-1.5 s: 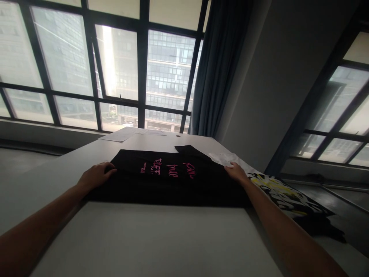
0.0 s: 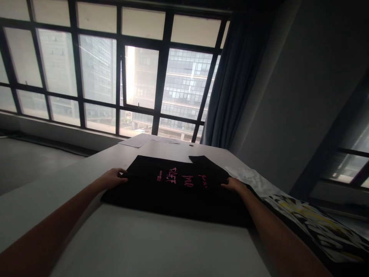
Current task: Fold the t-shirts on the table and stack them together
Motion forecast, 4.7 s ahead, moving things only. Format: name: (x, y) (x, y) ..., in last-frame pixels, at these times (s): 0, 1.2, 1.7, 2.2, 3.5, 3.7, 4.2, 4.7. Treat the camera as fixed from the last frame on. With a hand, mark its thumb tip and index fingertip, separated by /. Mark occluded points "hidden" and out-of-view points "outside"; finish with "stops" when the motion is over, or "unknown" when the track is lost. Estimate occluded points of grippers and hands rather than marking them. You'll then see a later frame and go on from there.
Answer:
black t-shirt with pink lettering: (176, 189) (185, 189) (183, 190) (182, 208) (167, 201) (170, 199) (174, 213) (176, 211)
left hand: (127, 180)/(127, 175) (120, 194)/(124, 186) (113, 190)/(118, 185) (119, 183)/(116, 179) (143, 161)/(143, 162) (143, 158)/(142, 159) (132, 169)/(132, 170) (125, 173)/(127, 173)

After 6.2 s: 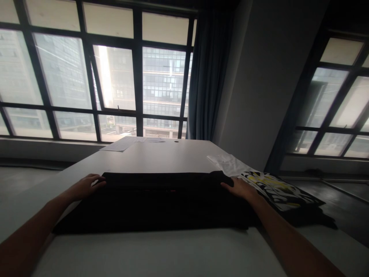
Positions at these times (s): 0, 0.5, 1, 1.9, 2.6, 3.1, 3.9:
black t-shirt with pink lettering: (162, 203) (162, 203) (149, 201) (141, 191) (177, 197) (178, 197) (183, 203)

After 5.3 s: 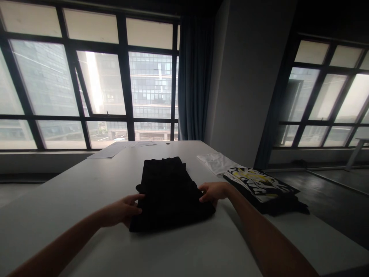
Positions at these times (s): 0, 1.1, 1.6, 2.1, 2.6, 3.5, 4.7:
black t-shirt with pink lettering: (170, 196) (170, 196) (170, 197) (167, 197) (169, 197) (165, 181) (165, 186)
left hand: (142, 211)/(147, 196) (147, 186)/(142, 176) (142, 186)/(143, 178) (153, 199)/(152, 187) (137, 211)/(147, 200) (137, 178)/(139, 179) (151, 197)/(152, 188)
right hand: (198, 203)/(196, 199) (192, 184)/(190, 178) (192, 183)/(189, 179) unknown

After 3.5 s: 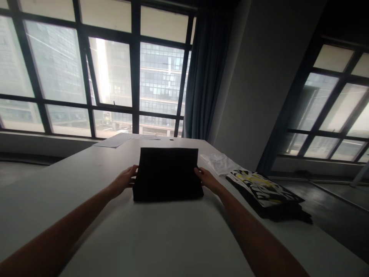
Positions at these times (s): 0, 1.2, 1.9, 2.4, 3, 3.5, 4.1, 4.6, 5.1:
black t-shirt with pink lettering: (168, 175) (168, 180) (168, 180) (164, 181) (164, 179) (164, 180) (166, 178) (208, 135) (218, 156)
left hand: (142, 169)/(143, 170) (153, 189)/(154, 181) (162, 170)/(155, 166) (151, 174)/(148, 168) (158, 183)/(158, 175) (155, 182)/(148, 174) (144, 174)/(144, 172) (143, 181)/(141, 176) (143, 182)/(141, 176)
right hand: (193, 169)/(192, 171) (178, 185)/(180, 177) (179, 185)/(181, 177) (178, 185)/(180, 179) (172, 172)/(176, 167) (178, 171)/(187, 167) (183, 165)/(183, 167) (214, 128)/(217, 128) (219, 162)/(227, 158)

